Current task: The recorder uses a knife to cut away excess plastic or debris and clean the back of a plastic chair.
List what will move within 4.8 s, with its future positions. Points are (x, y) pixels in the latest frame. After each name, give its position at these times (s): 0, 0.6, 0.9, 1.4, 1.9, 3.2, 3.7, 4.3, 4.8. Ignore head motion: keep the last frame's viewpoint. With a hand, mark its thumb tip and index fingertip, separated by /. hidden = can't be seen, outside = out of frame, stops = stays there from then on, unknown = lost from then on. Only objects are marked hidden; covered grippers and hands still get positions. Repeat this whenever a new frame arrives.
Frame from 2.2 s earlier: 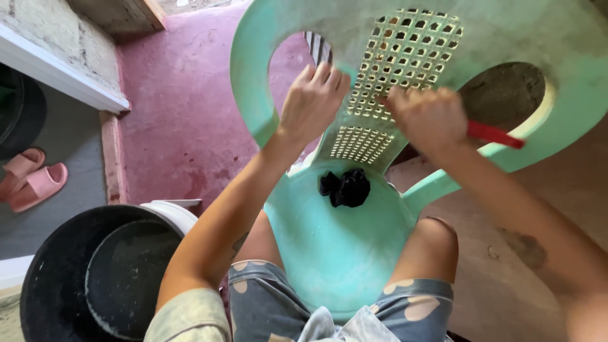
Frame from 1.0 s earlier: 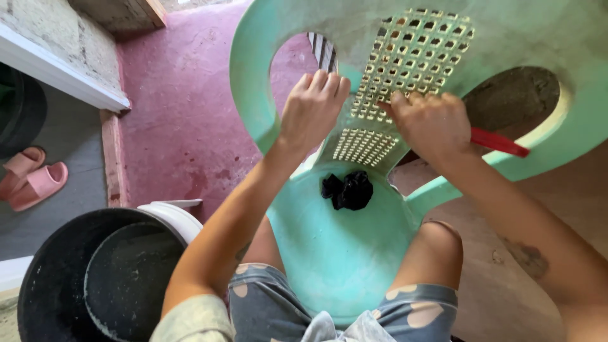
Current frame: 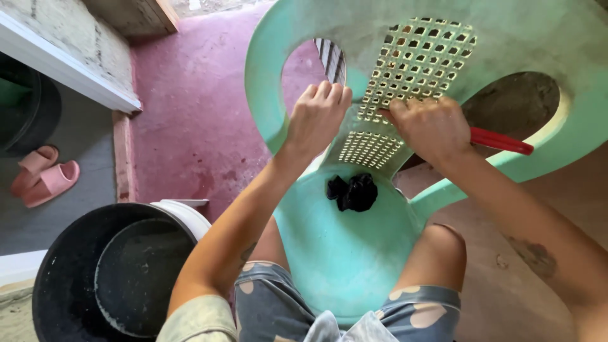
left hand: (337, 105)/(338, 101) (340, 105)/(341, 102) (342, 97)/(344, 89) (342, 96)/(343, 87) (339, 99)/(341, 89) (345, 103)/(345, 100) (349, 103)/(333, 91) (350, 107)/(333, 96) (347, 97)/(332, 95)
right hand: (386, 113)/(406, 114) (392, 115)/(406, 115) (388, 108)/(412, 112) (389, 106)/(409, 106) (389, 109)/(410, 106) (405, 114)/(419, 121) (390, 115)/(415, 118) (388, 116)/(411, 113) (385, 106)/(412, 105)

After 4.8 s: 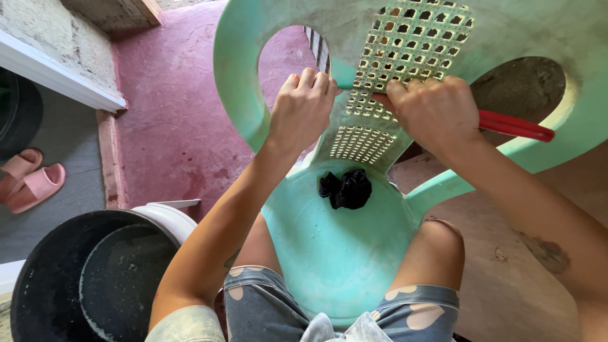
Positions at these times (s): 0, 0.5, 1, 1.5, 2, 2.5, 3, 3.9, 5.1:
red-handled knife: (435, 109) (437, 112) (426, 113) (432, 118) (429, 119) (429, 121) (435, 120) (430, 111) (428, 115)
left hand: (337, 93)/(321, 91) (320, 101)/(319, 98) (317, 96)/(319, 93) (323, 97)/(321, 99) (321, 98)/(319, 101) (320, 106)/(318, 108) (324, 97)/(321, 102) (315, 99)/(314, 100) (317, 90)/(314, 98)
right hand: (379, 101)/(408, 99) (380, 108)/(409, 106) (378, 99)/(397, 93) (383, 105)/(409, 105) (382, 107)/(406, 106) (389, 109)/(406, 114) (386, 103)/(412, 110) (376, 100)/(399, 95) (379, 102)/(403, 107)

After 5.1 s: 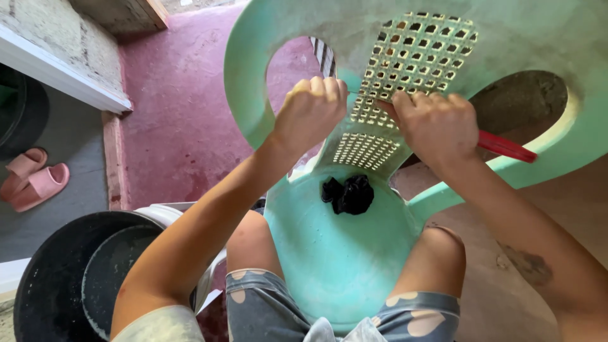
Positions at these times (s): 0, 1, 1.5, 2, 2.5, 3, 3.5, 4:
red-handled knife: (433, 123) (418, 136) (426, 131) (426, 133) (430, 126) (429, 132) (376, 231) (365, 250)
left hand: (325, 95)/(322, 102) (320, 120)/(317, 123) (322, 110)/(321, 112) (320, 110)/(317, 113) (316, 103)/(315, 105) (324, 106)/(322, 110) (329, 221)/(316, 189) (344, 252)/(317, 219)
right hand: (386, 108)/(409, 114) (374, 128)/(394, 125) (386, 119)/(403, 120) (377, 119)/(400, 120) (381, 112)/(404, 115) (379, 119)/(402, 120) (344, 218)/(362, 221) (349, 231)/(358, 229)

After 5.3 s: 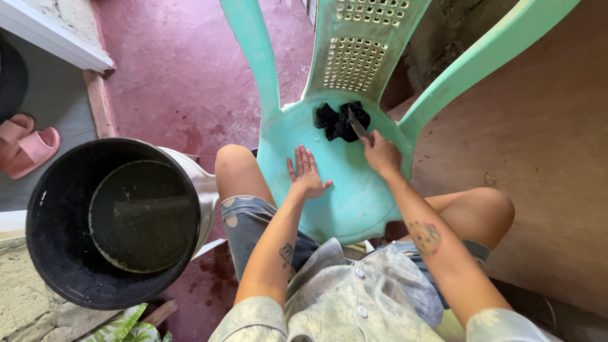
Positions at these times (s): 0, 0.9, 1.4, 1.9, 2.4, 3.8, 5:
red-handled knife: (373, 150) (365, 180) (353, 167) stops
black cloth: (342, 122) (342, 122) (329, 119) (318, 105) (300, 107) (274, 152) (276, 132)
left hand: (332, 181)/(306, 149) (332, 181)/(305, 150) (273, 129)/(265, 116) (251, 132)/(246, 121) (253, 137)/(250, 126) (239, 141)/(244, 134) (262, 147)/(258, 145)
right hand: (363, 136)/(372, 139) (344, 175)/(351, 172) (322, 137)/(330, 116) (316, 115)/(320, 97) (305, 114)/(304, 100) (285, 164)/(271, 147) (282, 146)/(270, 128)

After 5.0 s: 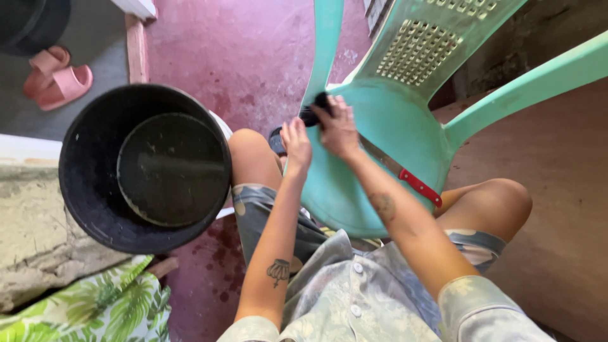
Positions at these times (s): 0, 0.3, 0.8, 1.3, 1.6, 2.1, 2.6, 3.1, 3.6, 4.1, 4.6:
black cloth: (317, 109) (341, 87) outside (379, 53) outside (368, 78) (347, 97) (405, 122) (338, 121) (184, 168) (198, 189)
left hand: (300, 122)/(295, 119) (357, 156)/(312, 121) (358, 161)/(308, 116) (358, 161)/(310, 116) (357, 163)/(308, 118) (359, 163)/(308, 118) (359, 166)/(311, 119) (350, 141)/(311, 116) (302, 136)/(288, 120) (174, 189)/(163, 182) (192, 193)/(180, 172)
right hand: (321, 125)/(314, 104) (348, 99)/(339, 80) outside (379, 75)/(369, 52) outside (371, 99)/(352, 82) (355, 99)/(348, 83) (421, 115)/(412, 106) (361, 114)/(345, 98) (194, 174)/(173, 163) (220, 192)/(207, 193)

